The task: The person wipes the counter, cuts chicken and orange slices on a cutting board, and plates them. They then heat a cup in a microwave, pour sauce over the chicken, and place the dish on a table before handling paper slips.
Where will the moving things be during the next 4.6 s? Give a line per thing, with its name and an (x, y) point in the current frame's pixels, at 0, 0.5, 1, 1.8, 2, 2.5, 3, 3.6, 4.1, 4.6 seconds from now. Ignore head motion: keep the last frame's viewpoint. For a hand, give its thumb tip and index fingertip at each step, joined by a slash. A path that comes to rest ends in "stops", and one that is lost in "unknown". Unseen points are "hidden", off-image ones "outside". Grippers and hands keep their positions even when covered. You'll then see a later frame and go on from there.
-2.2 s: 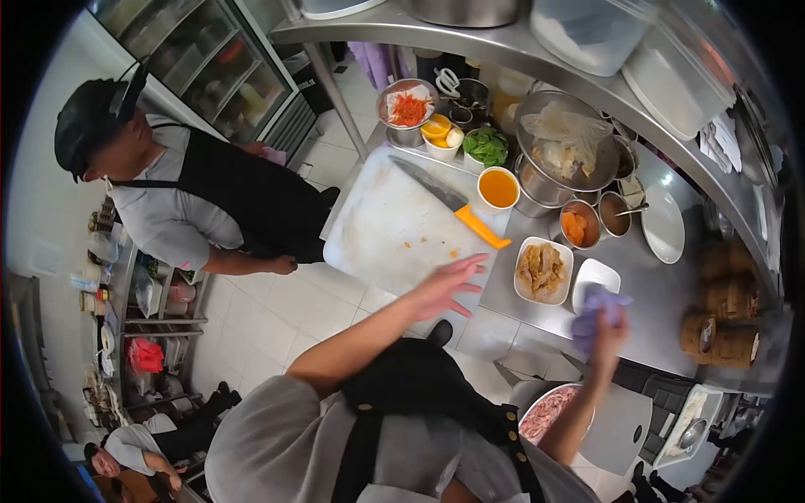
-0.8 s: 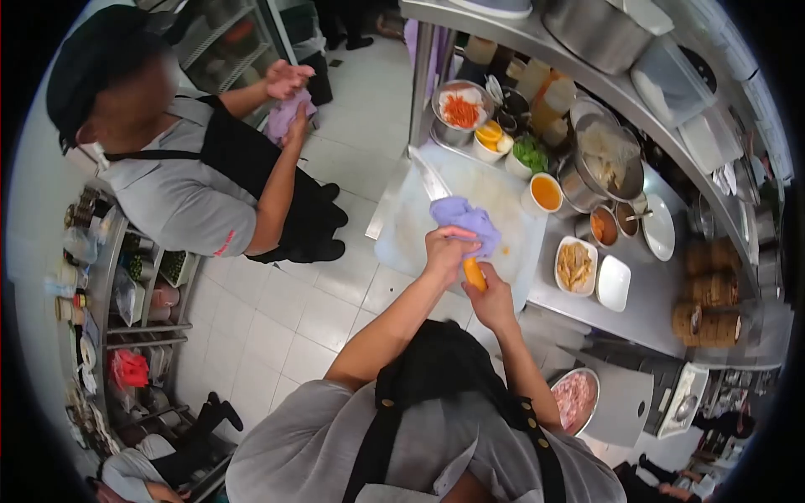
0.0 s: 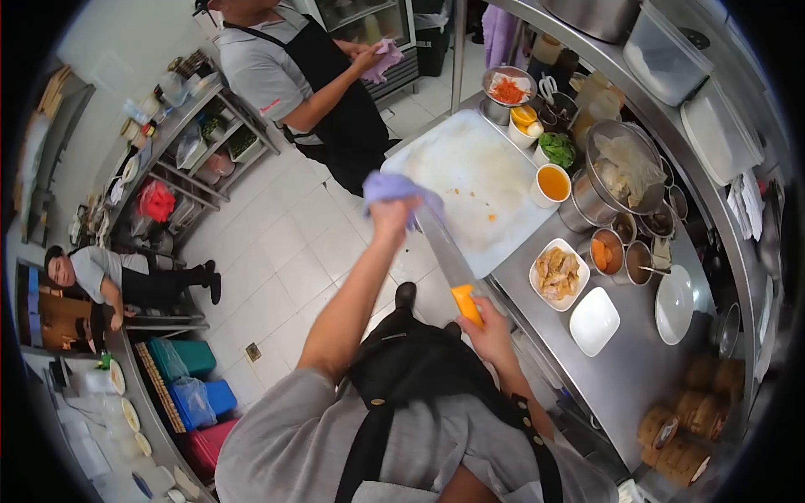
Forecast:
purple cleaning cloth: (400, 192) (420, 177) (511, 268) (497, 138) (464, 130) (436, 181) (473, 181) (440, 276) (496, 327) (310, 228)
chef's knife with orange handle: (449, 262) (507, 174) stops
steel bowl with plastic and scraps: (625, 169) (625, 169) (625, 169) (356, 255) (376, 245) (398, 240) (391, 235) (367, 218) (628, 164) (625, 164)
left hand: (415, 195)/(408, 183) (416, 149)/(417, 154) (573, 184)/(571, 177) (334, 284)/(332, 285) (360, 273)/(355, 280) (375, 260)/(371, 267) (372, 253)/(362, 261) (337, 237)/(339, 235) (599, 159)/(592, 159) (284, 214)/(287, 215)
right hand: (461, 312)/(472, 295) (514, 210)/(524, 202) (533, 269)/(531, 266) (496, 128)/(502, 112) (459, 132)/(460, 125) (445, 177)/(442, 162) (458, 182)/(462, 166) (450, 260)/(458, 246) (506, 312)/(509, 302) (348, 208)/(349, 201)

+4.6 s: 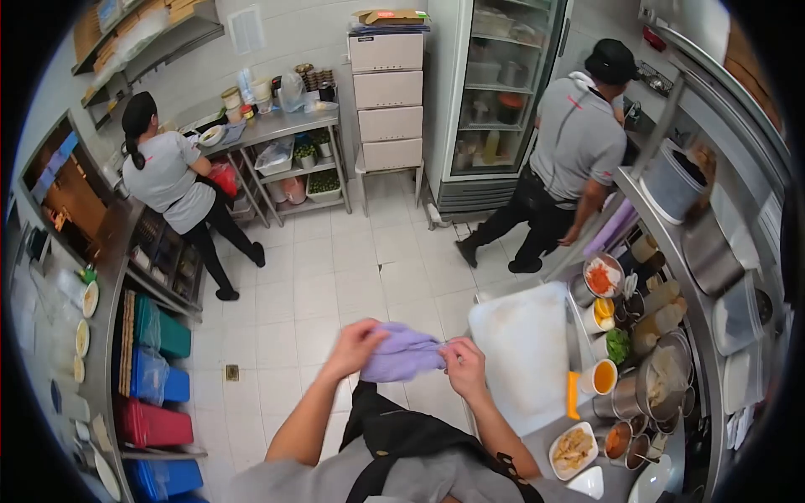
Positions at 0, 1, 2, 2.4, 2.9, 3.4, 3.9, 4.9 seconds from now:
purple cleaning cloth: (402, 352) (390, 280) (662, 284) (671, 462) (523, 393) (442, 361) (467, 327) (550, 301)
chef's knife with orange handle: (572, 362) (572, 362) (572, 362) (572, 362) (572, 362) (572, 362) (572, 362) (559, 394)
left hand: (387, 331)/(387, 331) (403, 274)/(416, 271) (678, 268)/(682, 243) (678, 439)/(700, 425) (520, 363)/(535, 360) (433, 355)/(458, 340) (470, 306)/(477, 310) (568, 292)/(566, 288)
right hand: (444, 349)/(447, 342) (438, 249)/(439, 256) (483, 480)/(498, 475) (562, 500)/outside (535, 421)/(542, 417) (467, 334)/(477, 336) (550, 400)/(552, 397) (525, 437)/(537, 436)

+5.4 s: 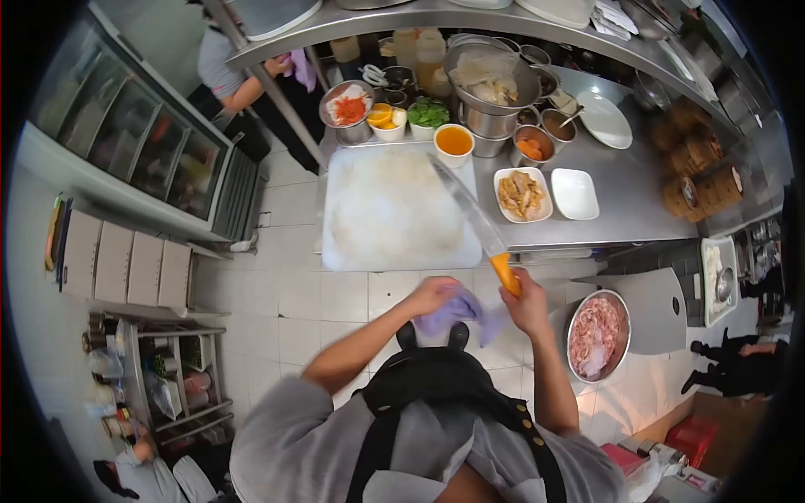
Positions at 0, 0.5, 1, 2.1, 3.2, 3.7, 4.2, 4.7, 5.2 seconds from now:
purple cleaning cloth: (455, 312) (312, 248) (356, 269) (615, 265) (515, 170) (623, 211) (500, 195) (503, 194) (507, 193)
chef's knife with orange handle: (479, 224) (353, 270) (403, 193) stops
white square dish of chicken: (522, 195) (522, 195) (522, 195) (512, 202) (482, 204) (520, 206) (389, 235) (351, 216) (353, 196)
left hand: (450, 291)/(459, 285) (300, 243)/(294, 240) (334, 250)/(343, 238) (490, 223)/(494, 220) (458, 240)/(462, 235) (497, 227)/(498, 223) (371, 263)/(375, 258) (333, 241)/(333, 231) (336, 218)/(337, 212)
right hand: (504, 290)/(513, 272) (405, 303)/(400, 279) (409, 252)/(408, 237) (610, 250)/(613, 244) (511, 198)/(510, 187) (623, 196)/(628, 197) (503, 204)/(503, 191) (374, 122)/(377, 95) (385, 118)/(391, 96)

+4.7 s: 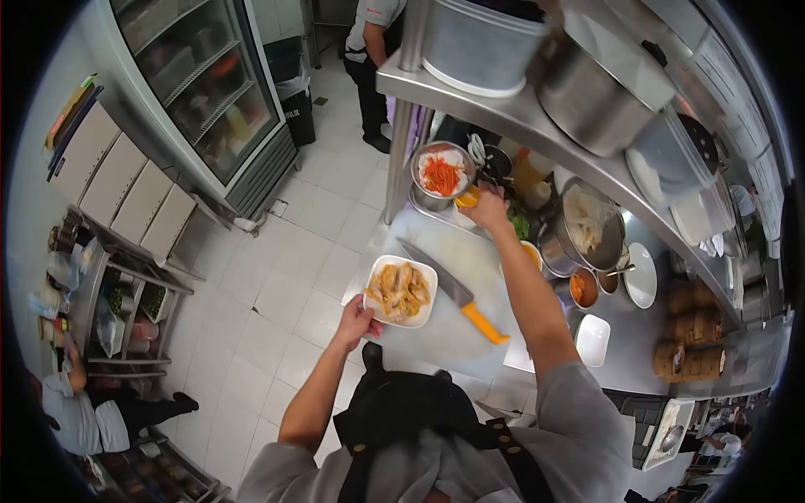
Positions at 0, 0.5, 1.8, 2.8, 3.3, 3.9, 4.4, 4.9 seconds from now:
chef's knife with orange handle: (454, 290) (454, 290) (485, 298) (483, 348) (488, 353) (484, 353) (482, 355) (490, 361)
white square dish of chicken: (400, 292) (409, 272) (412, 263) stops
chunk of orange: (468, 197) (474, 201) (464, 325) (472, 326) stops
left hand: (371, 307)/(373, 295) (383, 285)/(385, 277) (458, 347)/(462, 319) (471, 331)/(480, 317) stops
right hand: (464, 207)/(480, 180) (473, 204)/(487, 183) (508, 333)/(515, 317) (475, 390)/(485, 386) (479, 399)/(494, 387) (475, 401)/(491, 388) (477, 392)/(489, 381) (479, 405)/(492, 392)

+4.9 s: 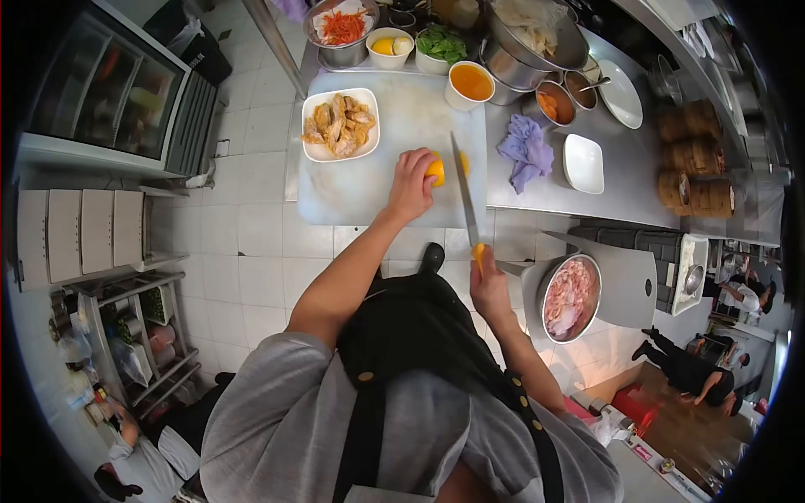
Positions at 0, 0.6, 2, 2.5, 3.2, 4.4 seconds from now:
chef's knife with orange handle: (467, 204) (452, 196) (449, 193) (442, 178) (447, 199) (438, 180)
right hand: (472, 261)/(483, 242) (461, 256)/(474, 236) (455, 253)/(469, 231) (448, 234)/(465, 211) (455, 255)/(469, 234) (444, 238)/(459, 218)

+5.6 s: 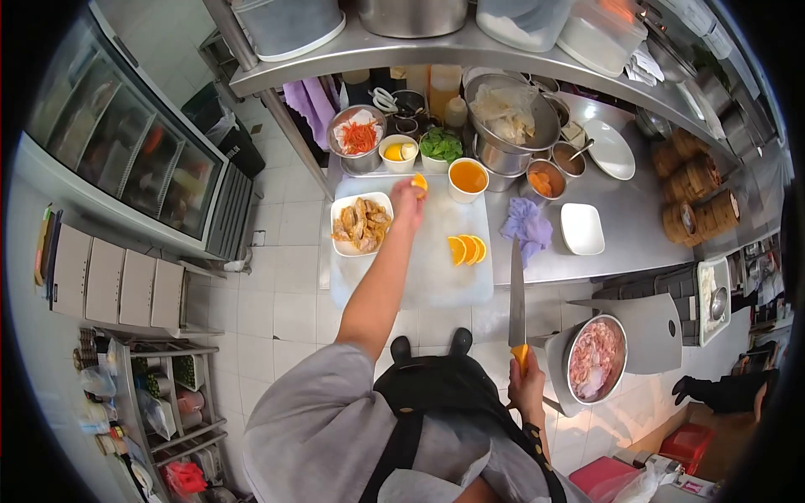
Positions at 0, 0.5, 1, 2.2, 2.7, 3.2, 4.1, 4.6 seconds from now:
chef's knife with orange handle: (517, 306) (541, 314) (537, 316) (529, 281) (518, 278) (512, 277) (509, 273) (505, 271)
chunk of orange: (419, 185) (394, 150) stops
left hand: (421, 184)/(413, 173) (452, 245)/(490, 234) (463, 245)/(482, 244) (458, 263)/(451, 236) (458, 268)/(444, 239) (457, 267)/(451, 252) (461, 269)/(443, 252) (462, 266)/(453, 259)
right hand: (514, 358)/(524, 342) (534, 365)/(543, 351) (530, 367)/(541, 352) (548, 321)/(547, 304) (542, 317)/(541, 299) (548, 303)/(542, 281) (542, 300)/(538, 279) (540, 299)/(536, 277)

